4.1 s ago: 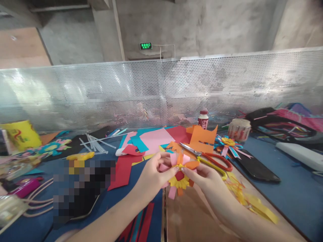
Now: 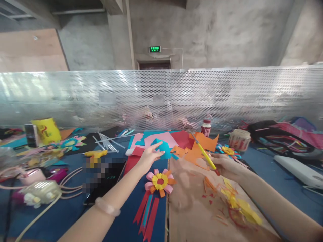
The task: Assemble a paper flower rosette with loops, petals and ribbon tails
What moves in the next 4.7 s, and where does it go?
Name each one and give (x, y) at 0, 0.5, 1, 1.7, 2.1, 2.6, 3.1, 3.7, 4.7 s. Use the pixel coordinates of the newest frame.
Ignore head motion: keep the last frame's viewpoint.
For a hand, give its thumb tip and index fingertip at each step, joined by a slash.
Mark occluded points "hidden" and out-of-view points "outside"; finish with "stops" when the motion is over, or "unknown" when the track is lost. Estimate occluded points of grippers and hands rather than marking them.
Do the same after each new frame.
scissors with yellow and red handles: (206, 156) (211, 150) (207, 158) (202, 168) stops
turquoise paper piece: (163, 149) (166, 136) (186, 117) (197, 120) (199, 121) stops
left hand: (164, 151)/(162, 142) (167, 134)/(167, 127) (176, 118)/(182, 109) (183, 124)/(192, 114) (183, 125)/(192, 116) unknown

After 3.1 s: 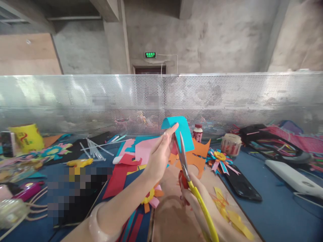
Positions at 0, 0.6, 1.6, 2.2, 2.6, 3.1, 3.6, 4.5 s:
right hand: (183, 192)/(179, 185) (178, 186)/(180, 187) (179, 185)/(181, 188) (183, 189)/(183, 189) (182, 188)/(182, 188) (182, 186)/(182, 188) (182, 186)/(184, 189) (180, 182)/(181, 188)

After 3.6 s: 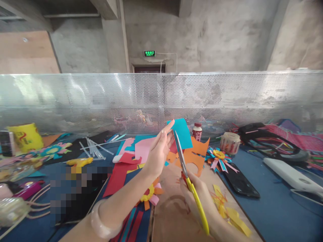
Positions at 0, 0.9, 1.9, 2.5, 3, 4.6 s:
left hand: (165, 131)/(173, 120) (162, 130)/(176, 123) (164, 130)/(178, 125) stops
right hand: (181, 184)/(183, 187) (179, 180)/(181, 185) (176, 178)/(177, 184) unknown

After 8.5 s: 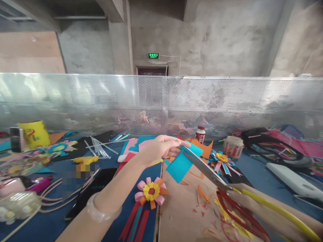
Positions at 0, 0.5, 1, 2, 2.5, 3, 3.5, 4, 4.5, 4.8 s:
scissors with yellow and red handles: (222, 186) (214, 184) (205, 180) (187, 174) stops
turquoise paper piece: (183, 162) (192, 141) (189, 136) (179, 139) (178, 133) (182, 136) (182, 134) (183, 136) stops
left hand: (182, 144)/(192, 143) (181, 136)/(190, 131) (175, 132)/(184, 125) (169, 130)/(173, 128) (172, 133)/(176, 131) (174, 136)/(178, 132) (175, 136)/(176, 128) (175, 137)/(176, 129) (177, 139)/(179, 129) (177, 139)/(179, 129)
right hand: (222, 191)/(231, 210) (207, 185)/(208, 202) unknown

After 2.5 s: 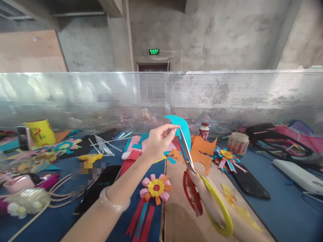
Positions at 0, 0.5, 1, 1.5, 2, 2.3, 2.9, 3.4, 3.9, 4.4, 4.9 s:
scissors with yellow and red handles: (193, 171) (193, 170) (193, 170) (193, 171) (194, 170) (194, 170) (193, 173) (191, 180) (192, 176) (192, 172) (192, 173)
turquoise paper piece: (183, 130) (186, 133) (186, 131) (187, 133) (188, 132) (189, 134) (186, 131) (169, 116) (183, 124) (188, 129) (188, 130)
left hand: (176, 130)/(180, 128) (178, 133)/(182, 128) (179, 132)/(180, 125) (180, 133)/(181, 125) (181, 136)/(183, 126) (182, 136)/(183, 125) (179, 132)/(180, 122) (164, 121)/(164, 110) (178, 130)/(180, 121) (181, 132)/(186, 126) (180, 131)/(186, 126)
right hand: (188, 173)/(200, 205) (187, 169)/(186, 190) (185, 171)/(183, 186) (184, 171)/(183, 184) (184, 170)/(183, 184) (185, 171)/(184, 183) (186, 177)/(187, 185) (185, 185)/(188, 194) (182, 178)/(181, 184) (183, 177)/(181, 184) (183, 178)/(179, 186)

